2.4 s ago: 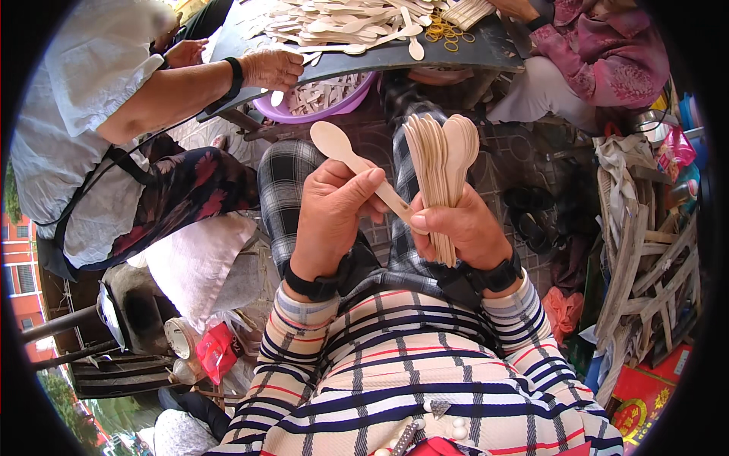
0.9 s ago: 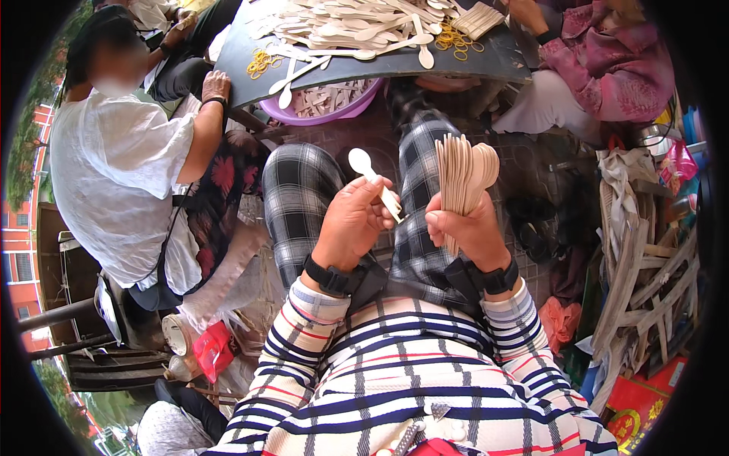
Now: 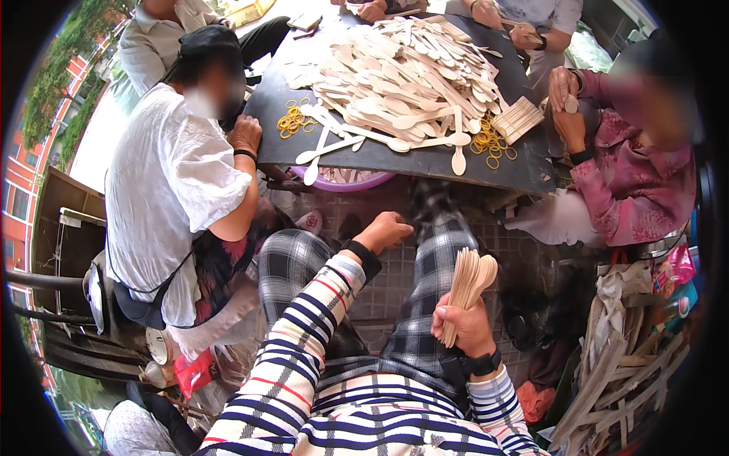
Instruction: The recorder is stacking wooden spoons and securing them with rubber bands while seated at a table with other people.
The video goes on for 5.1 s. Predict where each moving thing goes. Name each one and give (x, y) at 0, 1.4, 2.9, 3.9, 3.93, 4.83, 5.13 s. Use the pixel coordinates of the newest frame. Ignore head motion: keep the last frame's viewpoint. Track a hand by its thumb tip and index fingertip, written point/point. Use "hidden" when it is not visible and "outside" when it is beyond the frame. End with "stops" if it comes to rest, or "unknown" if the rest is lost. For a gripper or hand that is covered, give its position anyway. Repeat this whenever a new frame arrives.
stack of wooden spoons: (466, 291) (496, 273) stops
wooden spoon: (379, 138) (379, 138) (379, 138) (387, 139) (386, 139) (369, 206) hidden
left hand: (411, 229)/(408, 229) (381, 251)/(377, 252) (402, 219)/(395, 214) (382, 134)/(385, 132) (379, 133)/(382, 131) (367, 203)/(367, 207) (378, 204)/(375, 207)
right hand: (442, 309)/(441, 307) (476, 289)/(475, 291) (471, 283)/(469, 285) stops

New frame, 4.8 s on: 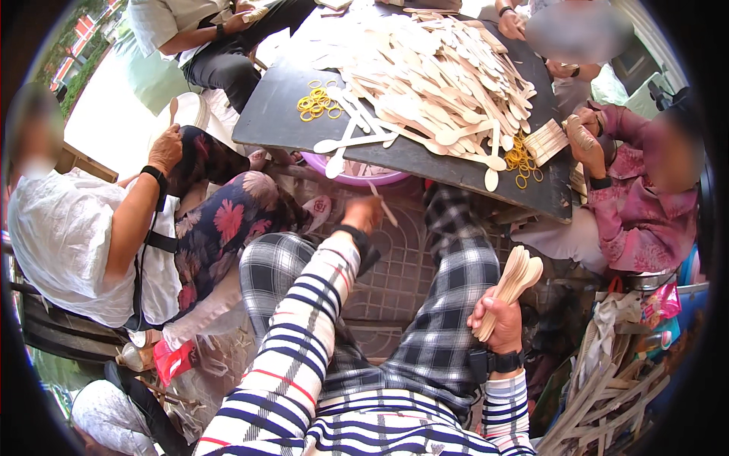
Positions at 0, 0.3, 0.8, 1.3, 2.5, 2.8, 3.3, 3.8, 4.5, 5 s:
stack of wooden spoons: (509, 290) (511, 289) (510, 288) (512, 288) (512, 288) (507, 289) (482, 256) (461, 226) (441, 267) (395, 157)
wooden spoon: (347, 108) (347, 108) (347, 108) (361, 108) (402, 251) hidden hidden hidden hidden hidden
left hand: (379, 201)/(380, 205) (396, 205)/(391, 207) (359, 114)/(348, 112) (363, 103)/(350, 103) (407, 256)/(411, 258) (373, 191)/(373, 195) (487, 268)/(495, 251) (483, 228)/(489, 230) (472, 262)/(472, 258) (412, 155)/(415, 155)
right hand: (490, 299)/(487, 299) (491, 300)/(489, 300) (492, 301)/(489, 301) (493, 300)/(490, 299) (493, 300)/(489, 300) (489, 299)/(486, 300) (460, 270)/(457, 265) (437, 252)/(437, 241) (455, 234)/(461, 205) (457, 171)/(456, 155)

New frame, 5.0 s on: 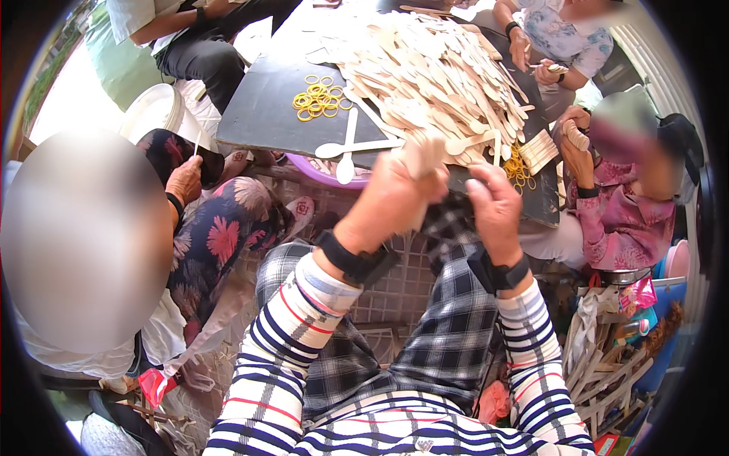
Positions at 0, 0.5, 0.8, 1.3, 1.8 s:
stack of wooden spoons: (419, 177) (273, 134) (286, 131) (352, 140) (381, 166)
wooden spoon: (349, 146) (347, 140) (348, 121) (375, 113) hidden
left hand: (438, 176)/(440, 175) (286, 110)/(288, 110) (300, 106)/(301, 107) (367, 122)/(370, 114) (396, 147)/(403, 134)
right hand: (472, 188)/(470, 171) (354, 165)/(344, 143) (347, 143)/(343, 133) (379, 122)/(378, 132) (402, 158)/(398, 132)

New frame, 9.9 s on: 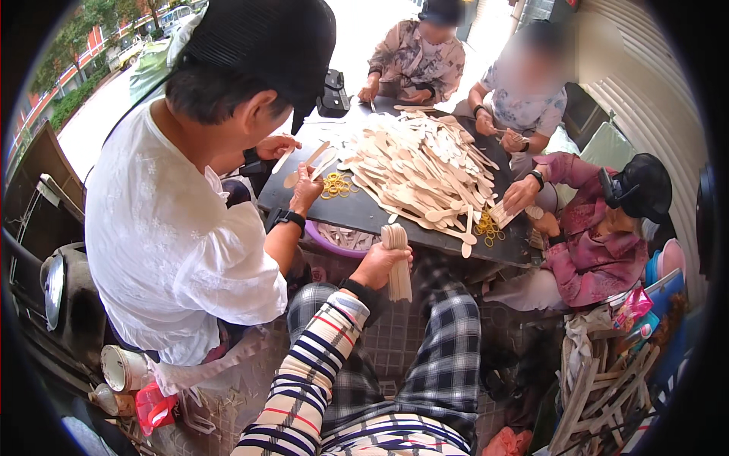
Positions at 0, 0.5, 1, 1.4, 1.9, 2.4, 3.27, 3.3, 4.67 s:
stack of wooden spoons: (396, 260) (391, 281) (392, 288) (412, 322) (417, 319) (414, 301) (407, 231) (405, 232) (417, 216)
wooden spoon: (453, 231) (453, 231) (453, 231) (453, 231) (453, 231) (453, 231) (456, 234) (454, 233) (464, 218)
left hand: (409, 251)/(408, 248) (401, 270)/(403, 265) (401, 277)/(406, 272) (426, 317)/(437, 306) (431, 330)/(442, 317) (435, 308)/(439, 299) (417, 219)/(415, 219) (418, 222)/(416, 222) (429, 217)/(430, 213)

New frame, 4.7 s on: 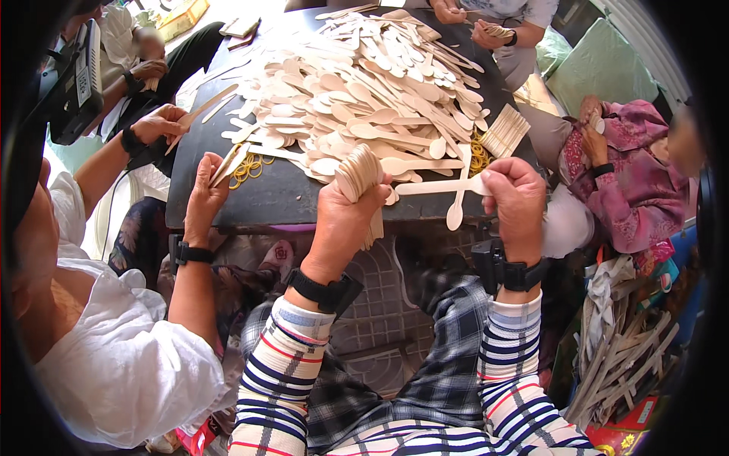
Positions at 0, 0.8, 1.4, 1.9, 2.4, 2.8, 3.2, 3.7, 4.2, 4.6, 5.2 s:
stack of wooden spoons: (362, 188) (386, 198) (369, 193) (363, 186) (395, 213) (301, 199) (334, 217) (359, 212) (356, 210) (351, 208) (360, 205)
wooden spoon: (460, 192) (460, 192) (469, 175) (444, 165) (407, 181) hidden hidden hidden hidden hidden hidden
wooden spoon: hidden hidden hidden hidden (412, 170) (412, 170) (412, 171) (419, 174) (421, 162) (430, 144) (440, 166)
left hand: (383, 186)/(385, 177) (405, 207)/(403, 197) (391, 196)/(390, 191) (382, 192)/(380, 180) (390, 217)/(399, 194) (320, 182)/(317, 174) (350, 201)/(349, 197) (375, 197)/(373, 190) (370, 194)/(368, 187) (366, 192)/(365, 186) (375, 190)/(375, 183)
right hand: (489, 168)/(488, 169) (491, 173)/(490, 174) (465, 206)/(473, 203) (470, 189)/(469, 188) (415, 177)/(410, 190) (425, 182)/(425, 178) (427, 176)/(426, 173) (434, 172)/(433, 172) (431, 168)/(429, 163) (438, 157)/(437, 154) (440, 160)/(432, 166)

